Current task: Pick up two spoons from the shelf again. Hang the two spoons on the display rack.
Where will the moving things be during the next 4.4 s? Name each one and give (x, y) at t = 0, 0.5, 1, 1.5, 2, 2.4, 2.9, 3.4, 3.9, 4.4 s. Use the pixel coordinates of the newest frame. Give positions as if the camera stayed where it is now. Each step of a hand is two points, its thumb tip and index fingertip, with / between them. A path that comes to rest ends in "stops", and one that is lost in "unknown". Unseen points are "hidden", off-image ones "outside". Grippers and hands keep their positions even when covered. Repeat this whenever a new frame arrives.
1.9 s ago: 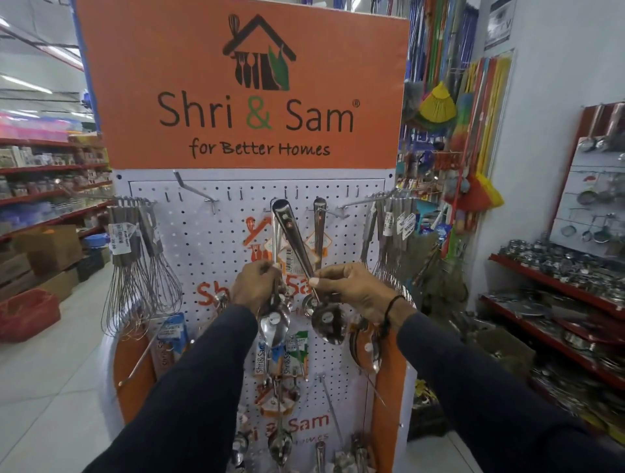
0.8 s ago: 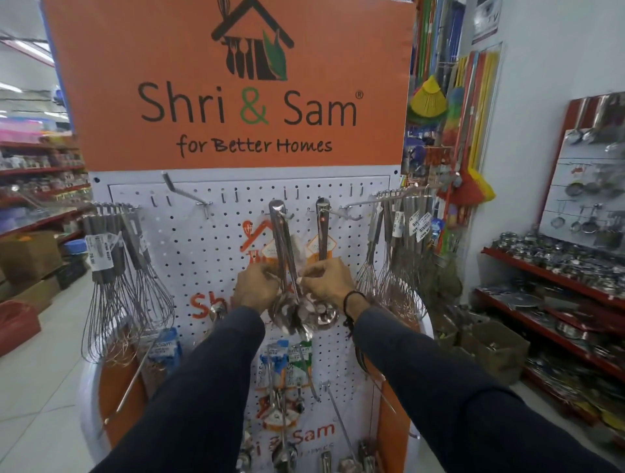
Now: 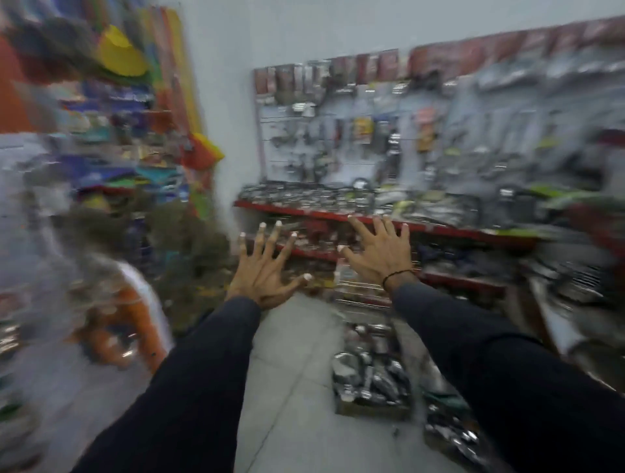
steel round ladle spoon: hidden hidden hidden hidden outside (439, 271) (198, 259) outside outside outside
steel round ladle spoon: hidden hidden hidden hidden outside (488, 285) (257, 253) (92, 288) (64, 287) (27, 288)
left hand: (309, 274)/(293, 233) outside unknown
right hand: (341, 248)/(352, 219) outside unknown

